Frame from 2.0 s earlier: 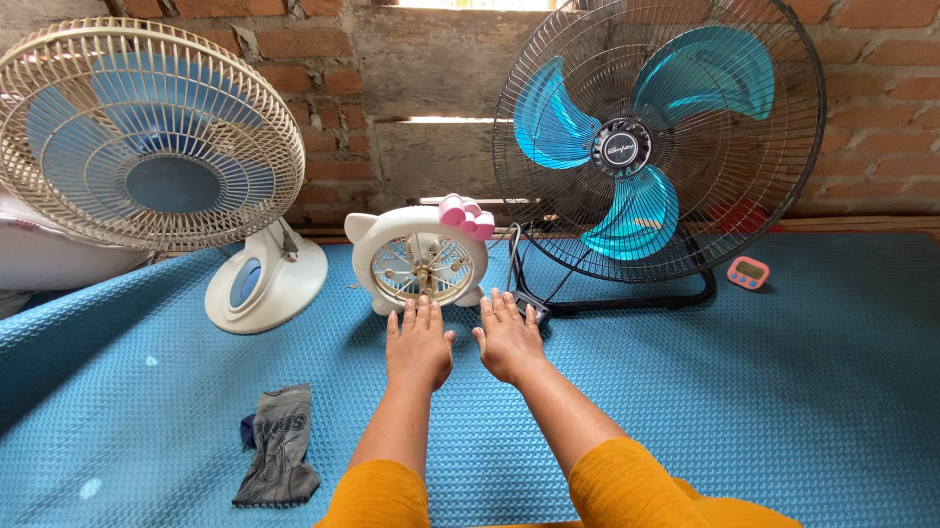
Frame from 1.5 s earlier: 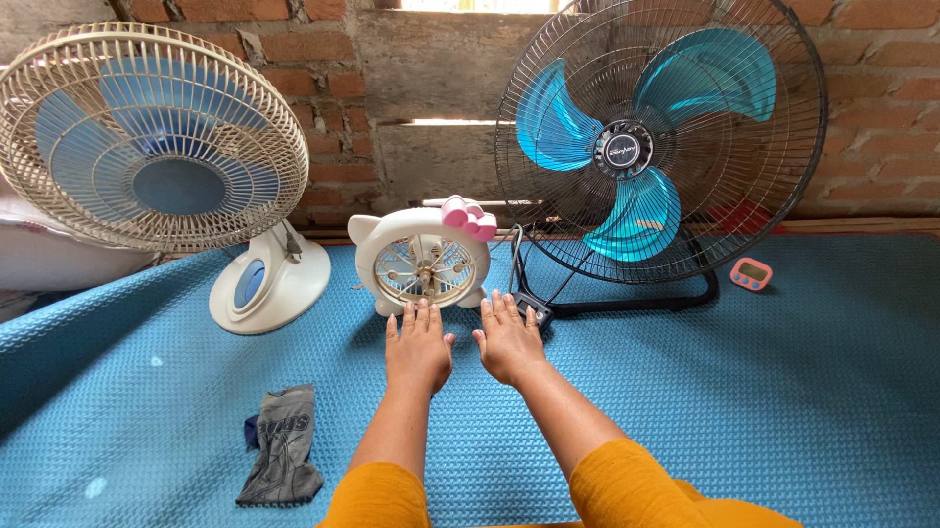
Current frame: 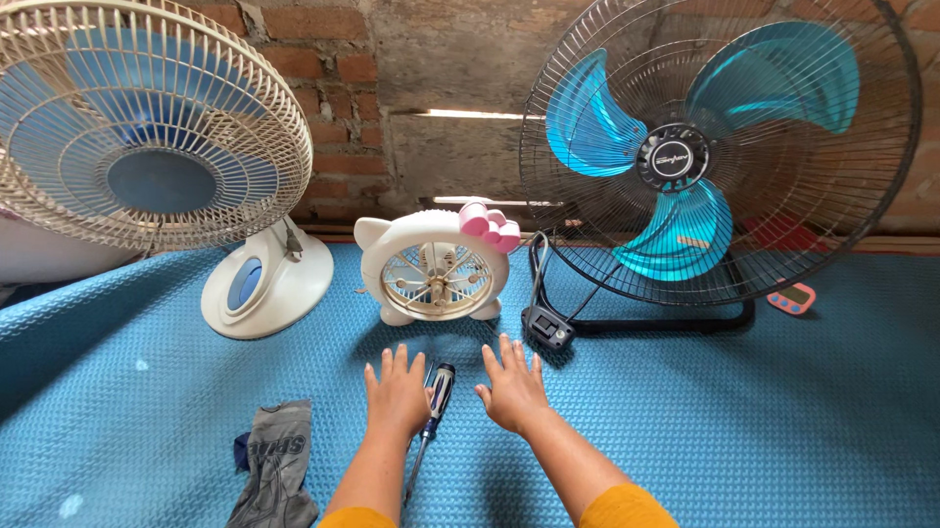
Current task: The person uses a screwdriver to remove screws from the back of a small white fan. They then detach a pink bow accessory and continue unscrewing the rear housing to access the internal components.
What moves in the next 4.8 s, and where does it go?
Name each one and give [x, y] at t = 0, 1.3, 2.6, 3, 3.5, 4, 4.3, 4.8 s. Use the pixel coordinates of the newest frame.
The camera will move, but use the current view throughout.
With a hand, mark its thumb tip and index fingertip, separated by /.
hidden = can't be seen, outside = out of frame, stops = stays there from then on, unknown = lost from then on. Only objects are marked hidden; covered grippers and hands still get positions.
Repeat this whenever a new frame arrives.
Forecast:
small white fan with pink bow: [435, 267] [435, 267] [435, 267] [435, 267] [444, 269] [441, 277] [445, 281] [465, 324]
yellow and black screwdriver: hidden [449, 397] [348, 388] [379, 305] [390, 281] [383, 288] [373, 290] [402, 322]
blue and white screwdriver: [436, 402] [445, 388] hidden hidden hidden hidden hidden [331, 404]
left hand: [431, 391]/[418, 353] [459, 421]/[434, 409] [356, 398]/[343, 402] [386, 309]/[370, 290] [399, 285]/[371, 257] [387, 298]/[353, 258] [384, 299]/[369, 280] [412, 328]/[394, 321]
right hand: [478, 389]/[488, 347] [472, 398]/[474, 360] [426, 389]/[426, 348] [475, 281]/[490, 232] [481, 262]/[498, 206] [481, 287]/[492, 250] [491, 298]/[501, 260] [528, 283]/[518, 248]

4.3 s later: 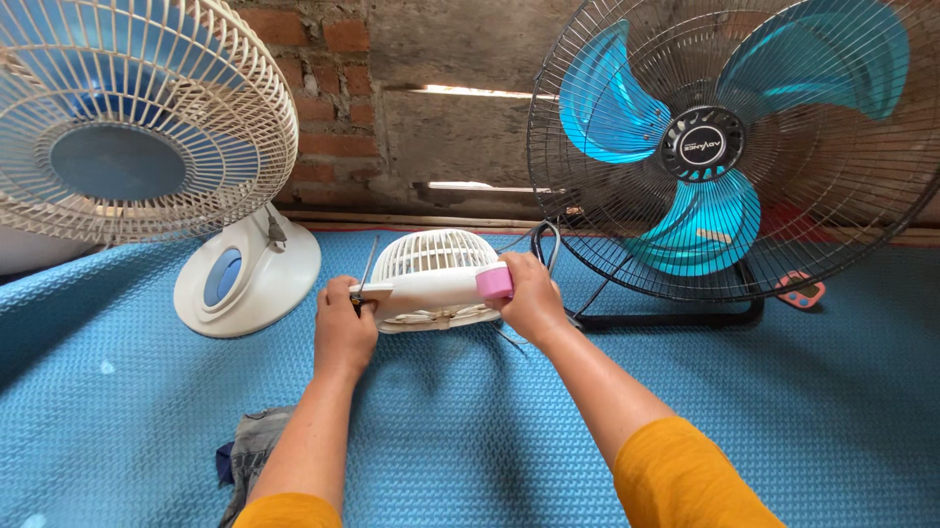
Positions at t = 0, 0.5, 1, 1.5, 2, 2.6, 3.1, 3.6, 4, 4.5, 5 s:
small white fan with pink bow: [436, 283] [459, 332] [457, 337] [459, 338] [467, 327] [481, 337] [484, 338] [488, 333] [483, 315] [490, 319] [496, 323]
yellow and black screwdriver: [357, 292] [391, 330] [409, 336] [388, 345] [386, 329] [397, 324] [401, 336] [392, 355] [378, 351] [414, 334] [475, 313]
left hand: [369, 301]/[352, 281] [402, 336]/[382, 328] [426, 339]/[399, 333] [409, 332]/[405, 343] [408, 330]/[392, 331] [410, 335]/[398, 326] [410, 345]/[398, 328] [397, 367]/[389, 347] [384, 363]/[375, 344] [424, 346]/[410, 325] [483, 325]/[473, 303]
right hand: [487, 302]/[499, 261] [527, 287]/[517, 249] [451, 275]/[497, 273] [438, 296]/[493, 280] [453, 316]/[481, 264] [493, 318]/[487, 277] [457, 308]/[481, 275] [465, 312]/[489, 272] [496, 275]/[506, 265] [539, 285]/[538, 267] [561, 296]/[552, 274]

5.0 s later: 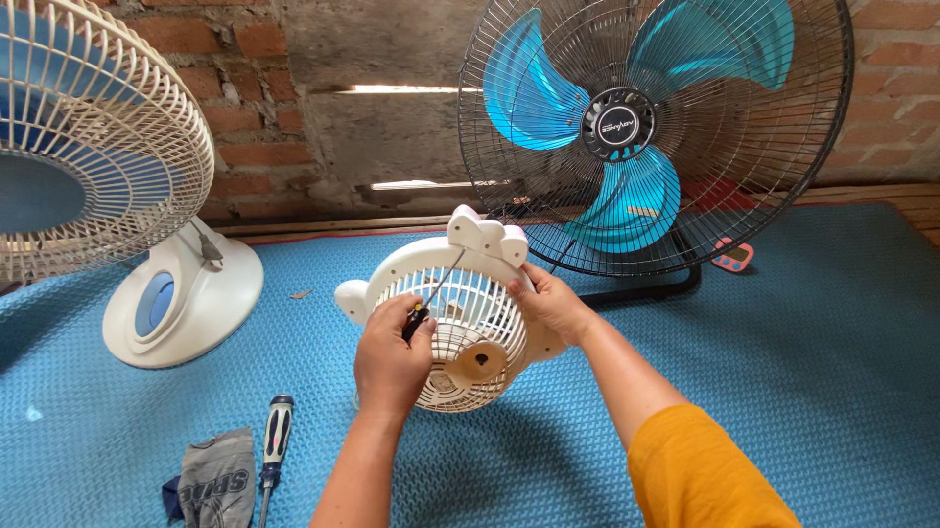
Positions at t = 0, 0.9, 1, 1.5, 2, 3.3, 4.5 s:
yellow and black screwdriver: [420, 309] [423, 334] [423, 332] [403, 303] [401, 293] [387, 278] [381, 273]
left hand: [429, 320]/[418, 299] [446, 338]/[411, 306] [444, 335]/[410, 300] [407, 311]/[397, 292] [402, 302]/[394, 284] [375, 280]/[367, 266] [368, 271]/[349, 265]
right hand: [509, 283]/[502, 262] [469, 259]/[481, 230] [466, 258]/[477, 229] [464, 259]/[476, 232] [458, 266]/[470, 230] [451, 271]/[466, 239] [447, 271]/[464, 237]

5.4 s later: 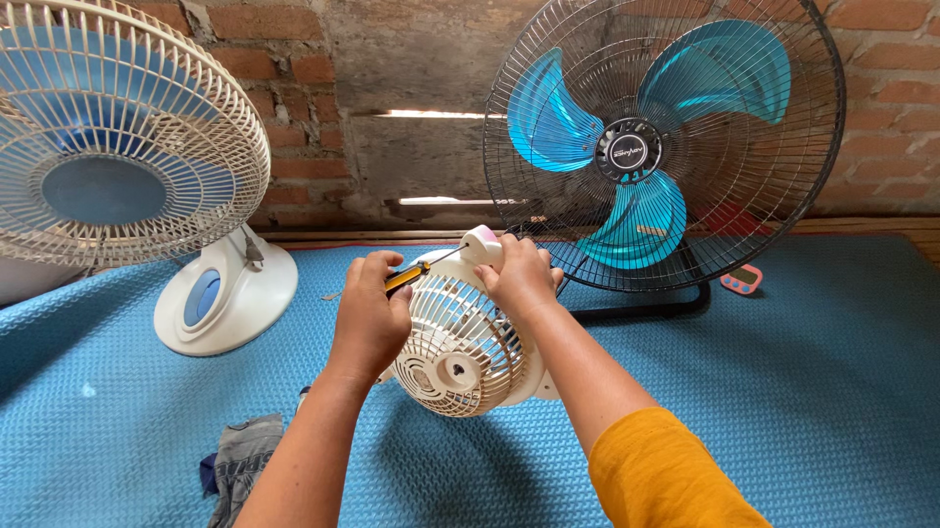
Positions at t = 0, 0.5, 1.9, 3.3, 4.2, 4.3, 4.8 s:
left hand: [406, 287]/[397, 261] [409, 272]/[395, 271] [415, 275]/[402, 263] [415, 278]/[407, 269] [428, 282]/[402, 280] [420, 292]/[407, 275] [404, 286]/[395, 286]

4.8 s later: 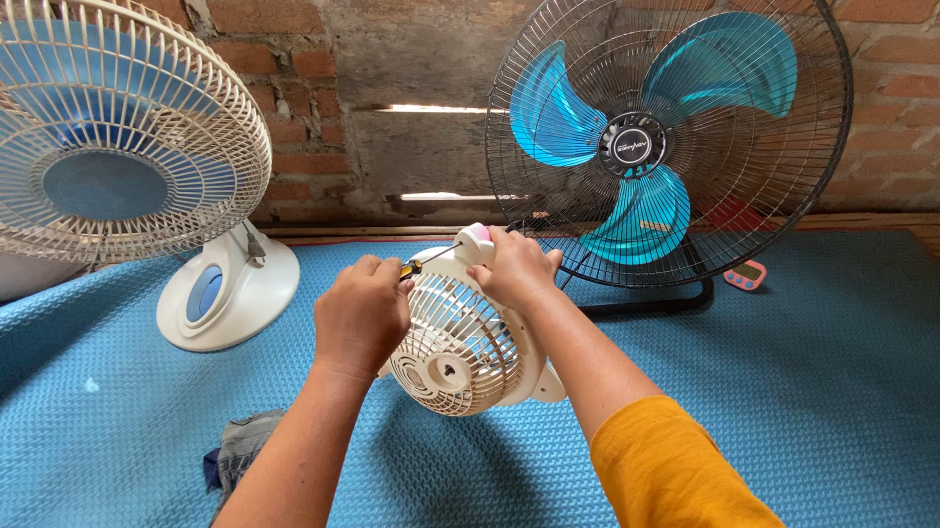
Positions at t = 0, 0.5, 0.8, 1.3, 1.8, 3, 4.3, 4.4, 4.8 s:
yellow and black screwdriver: [413, 267] [413, 277] [434, 276] [430, 275] [434, 271] [425, 271] stops
left hand: [405, 281]/[395, 281] [410, 284]/[406, 276] [431, 285]/[426, 279] [426, 278]/[422, 277] [427, 291]/[427, 272] [426, 280]/[408, 287] [421, 269]/[407, 286] [418, 265]/[406, 292] [424, 288]/[407, 273]
right hand: [468, 274]/[485, 238] [483, 269]/[498, 234] [487, 269]/[499, 235] [484, 269]/[497, 235] [479, 270]/[493, 232] stops

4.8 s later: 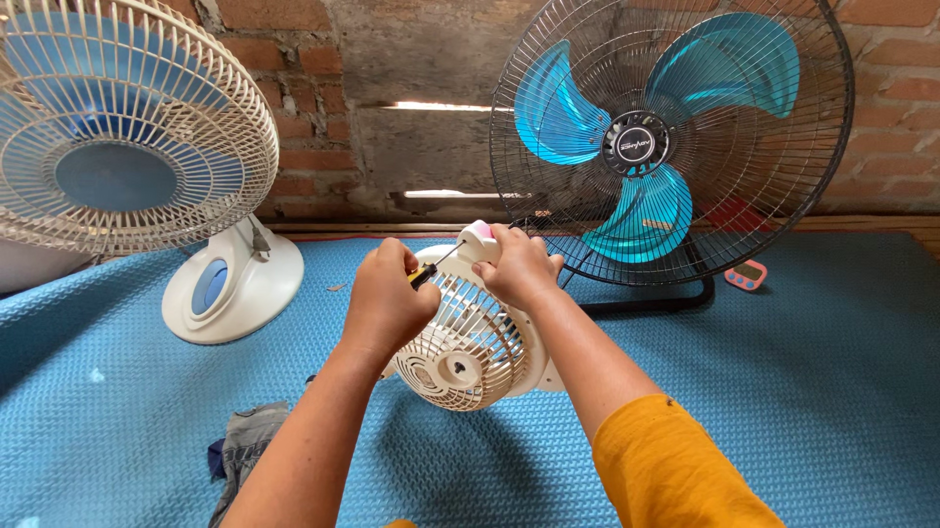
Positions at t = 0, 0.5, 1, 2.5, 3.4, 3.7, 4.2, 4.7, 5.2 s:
left hand: [426, 284]/[410, 269] [421, 272]/[415, 273] [428, 264]/[413, 274] [432, 279]/[420, 281] [438, 291]/[420, 274] [440, 277]/[419, 283] [442, 295]/[424, 273] [432, 271]/[420, 279] [433, 256]/[420, 271]

